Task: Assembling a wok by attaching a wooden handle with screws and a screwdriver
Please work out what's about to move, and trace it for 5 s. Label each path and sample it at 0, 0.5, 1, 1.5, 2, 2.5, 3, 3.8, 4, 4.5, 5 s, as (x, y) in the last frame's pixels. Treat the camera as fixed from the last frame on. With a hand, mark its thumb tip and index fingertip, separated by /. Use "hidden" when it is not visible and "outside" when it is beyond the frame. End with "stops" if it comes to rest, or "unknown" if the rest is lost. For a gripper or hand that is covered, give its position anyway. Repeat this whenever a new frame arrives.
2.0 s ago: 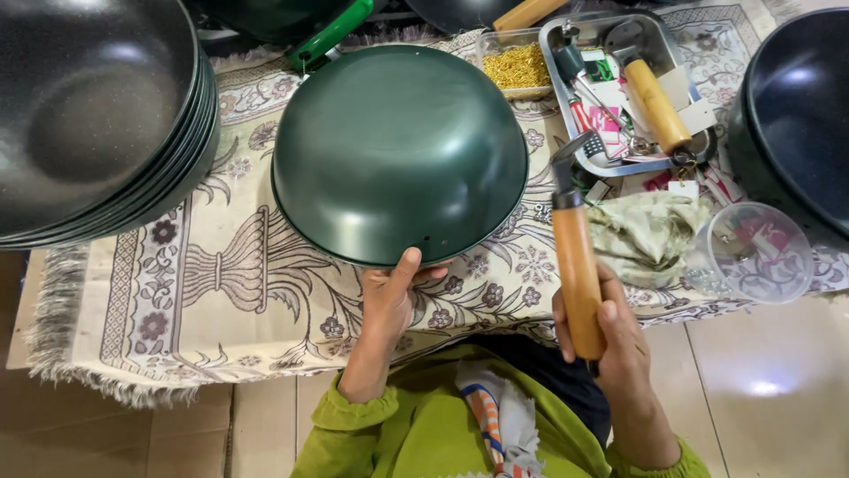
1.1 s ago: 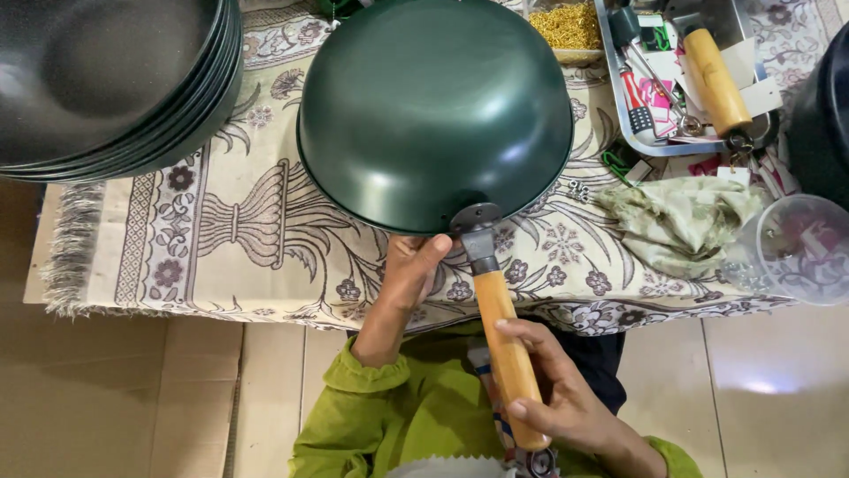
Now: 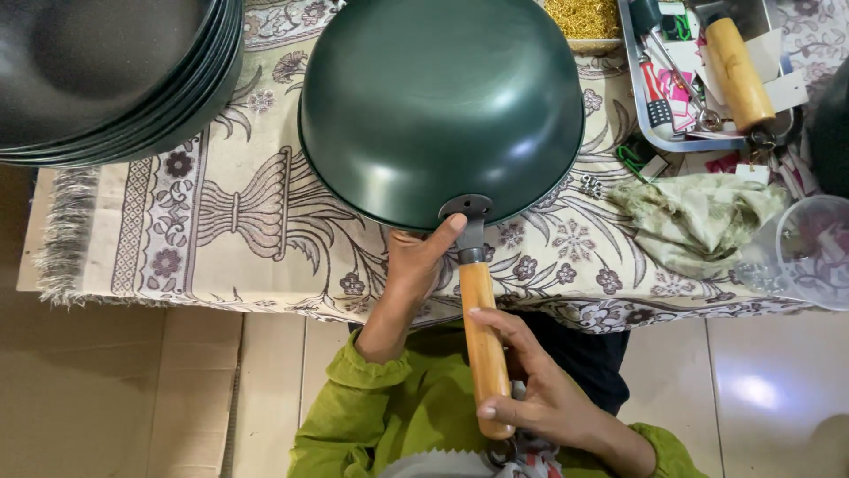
wooden handle with metal bracket: (483, 329) (478, 330) (476, 330) (476, 330) (477, 330) (468, 330) (457, 334) (451, 334) (451, 336) (454, 336) (443, 338)
small silver screw: hidden hidden hidden hidden hidden hidden hidden hidden (574, 190) (514, 223) (496, 224)
left hand: (461, 219)/(443, 188) (462, 223)/(439, 188) (458, 220)/(434, 183) (459, 219)/(434, 184) (459, 219)/(436, 184) (454, 217)/(432, 185) (457, 218)/(434, 192) (454, 219)/(432, 191) (451, 221)/(430, 194) (451, 213)/(432, 188) (439, 217)/(422, 195)
right hand: (478, 401)/(472, 319) (477, 399)/(466, 319) (474, 401)/(464, 318) (474, 396)/(464, 317) (475, 398)/(464, 318) (489, 363)/(487, 283) (600, 213)/(609, 194) (582, 188)/(590, 182) (577, 196)/(589, 186) (518, 228)/(517, 221) (456, 211)/(449, 190)

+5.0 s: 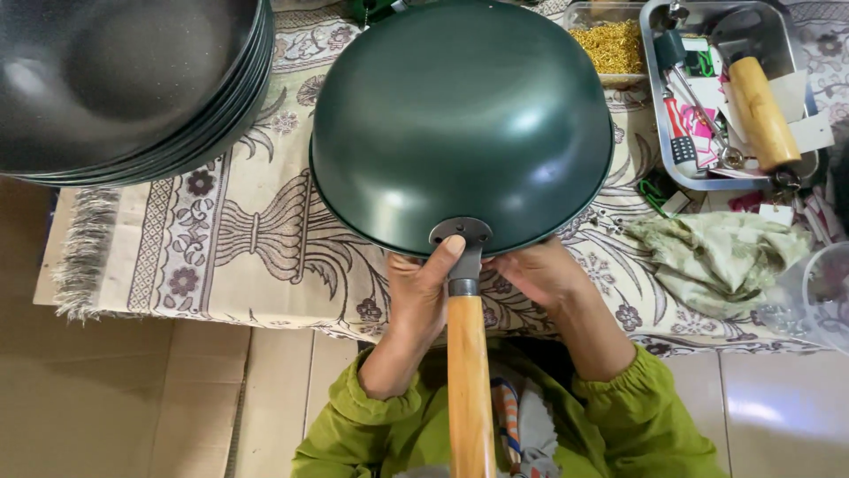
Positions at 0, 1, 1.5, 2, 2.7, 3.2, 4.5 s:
wooden handle with metal bracket: (468, 365) (475, 369) (477, 370) (482, 367) (499, 367) stops
small silver screw: (521, 247) (486, 247) (491, 247) (491, 247) (506, 248) stops
left hand: (468, 241)/(450, 217) (476, 248)/(460, 222) (473, 245)/(457, 220) (477, 247)/(460, 221) (485, 249)/(474, 230) (488, 249)/(474, 231) (493, 244)/(469, 216)
right hand: (483, 234)/(476, 213) (490, 247)/(493, 216) (508, 263)/(502, 246) (508, 265)/(497, 252) (505, 376)/(483, 324) (510, 374)/(488, 322) (620, 226)/(625, 213)

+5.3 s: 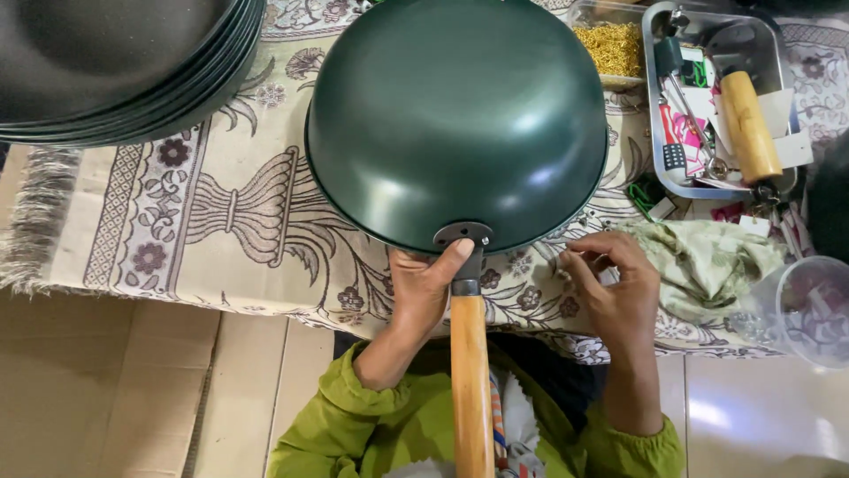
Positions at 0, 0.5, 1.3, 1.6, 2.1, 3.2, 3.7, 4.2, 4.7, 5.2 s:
small silver nut: hidden hidden (593, 230) (499, 254) (488, 247) (486, 249) hidden hidden hidden hidden
right hand: (564, 253)/(573, 244) (616, 206)/(610, 199) (591, 231)/(604, 235) (497, 249)/(503, 252) (486, 244)/(489, 247) (488, 246)/(488, 243) stops

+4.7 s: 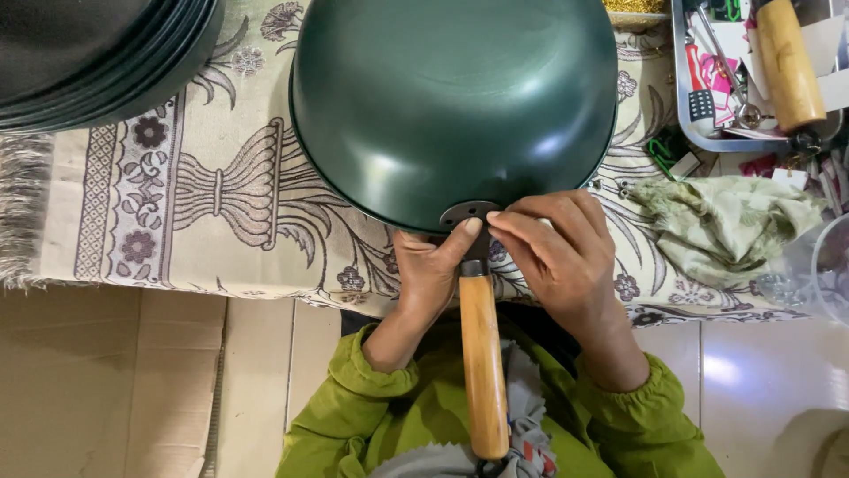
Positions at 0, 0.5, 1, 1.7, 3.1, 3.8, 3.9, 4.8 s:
right hand: (497, 219)/(493, 217) (500, 222)/(492, 221) (496, 220)/(492, 217) (499, 222)/(487, 218) (523, 219)/(506, 220) (504, 222)/(499, 221) (501, 220)/(498, 221) (495, 222)/(498, 216)

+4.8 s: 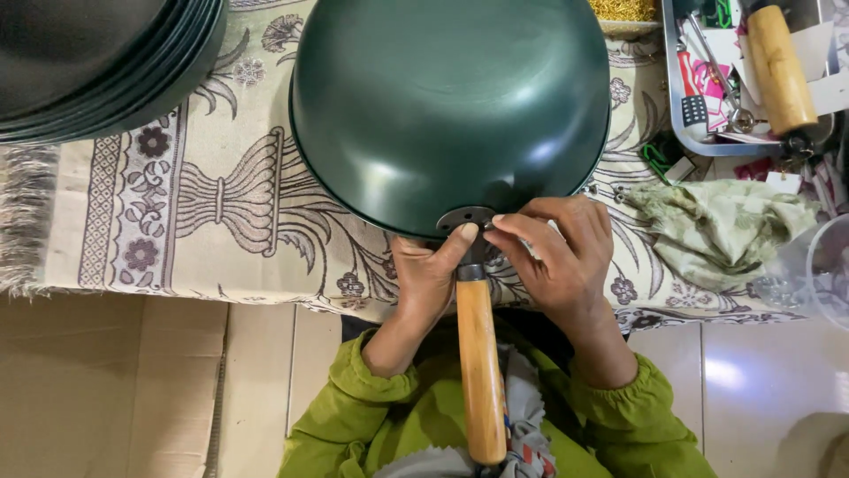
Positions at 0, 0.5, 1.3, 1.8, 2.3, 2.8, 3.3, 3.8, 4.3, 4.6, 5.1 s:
right hand: (491, 225)/(493, 219) (489, 229)/(489, 223) (486, 226)/(489, 221) (487, 221)/(492, 220) (489, 227)/(485, 226) (486, 224)/(488, 224) (487, 224)/(489, 226) (485, 229)/(473, 215) (485, 228)/(475, 210) (491, 228)/(484, 211) (505, 229)/(495, 211)

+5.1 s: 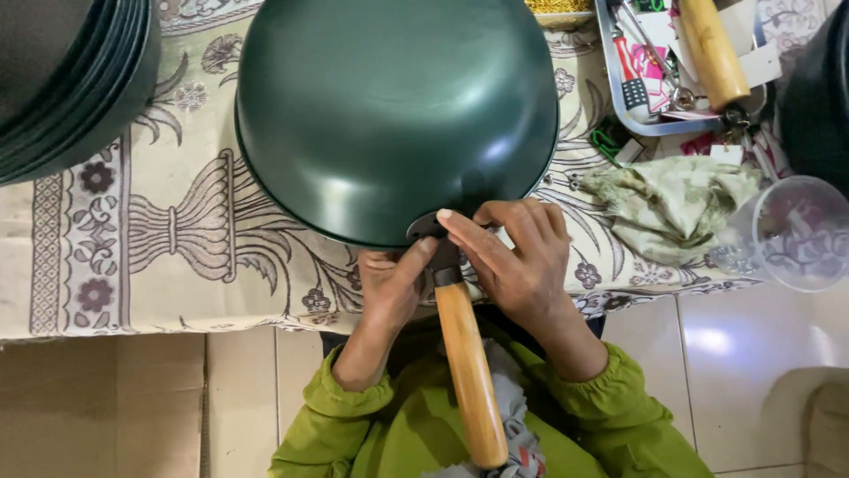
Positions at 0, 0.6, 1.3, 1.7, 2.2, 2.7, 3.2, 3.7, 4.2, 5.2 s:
dark green wok: (397, 104) (398, 102) (388, 87) (379, 90) (372, 89) (368, 89) (369, 91) (370, 92) (377, 96) (399, 105)
wooden handle with metal bracket: (467, 355) (459, 358) (451, 346) (453, 344) (447, 341) (442, 346) (437, 348) (434, 351) (438, 352) (438, 358)
small silver screw: hidden (450, 225) (445, 207) (447, 204) (442, 203) (440, 208) (436, 210) (435, 215) (440, 217) (442, 236)
small silver nut: hidden (450, 227) (445, 208) (447, 205) (442, 205) (441, 210) (436, 211) (435, 217) (440, 218) (442, 238)
left hand: (442, 236)/(426, 211) (425, 233)/(397, 194) (413, 214)/(387, 175) (407, 210)/(406, 237) (391, 207)/(407, 208) (392, 206)/(407, 195) (389, 207)/(398, 187) (385, 210)/(393, 193) (390, 212)/(393, 192) (390, 235)/(384, 207)
right hand: (455, 231)/(442, 214) (575, 171)/(573, 161) (539, 185)/(546, 178) (436, 216)/(437, 190) (423, 227)/(421, 205) (478, 304)/(475, 289) (488, 324)/(484, 310) (495, 329)/(490, 317) (449, 272)/(441, 257) (445, 268)/(431, 243)

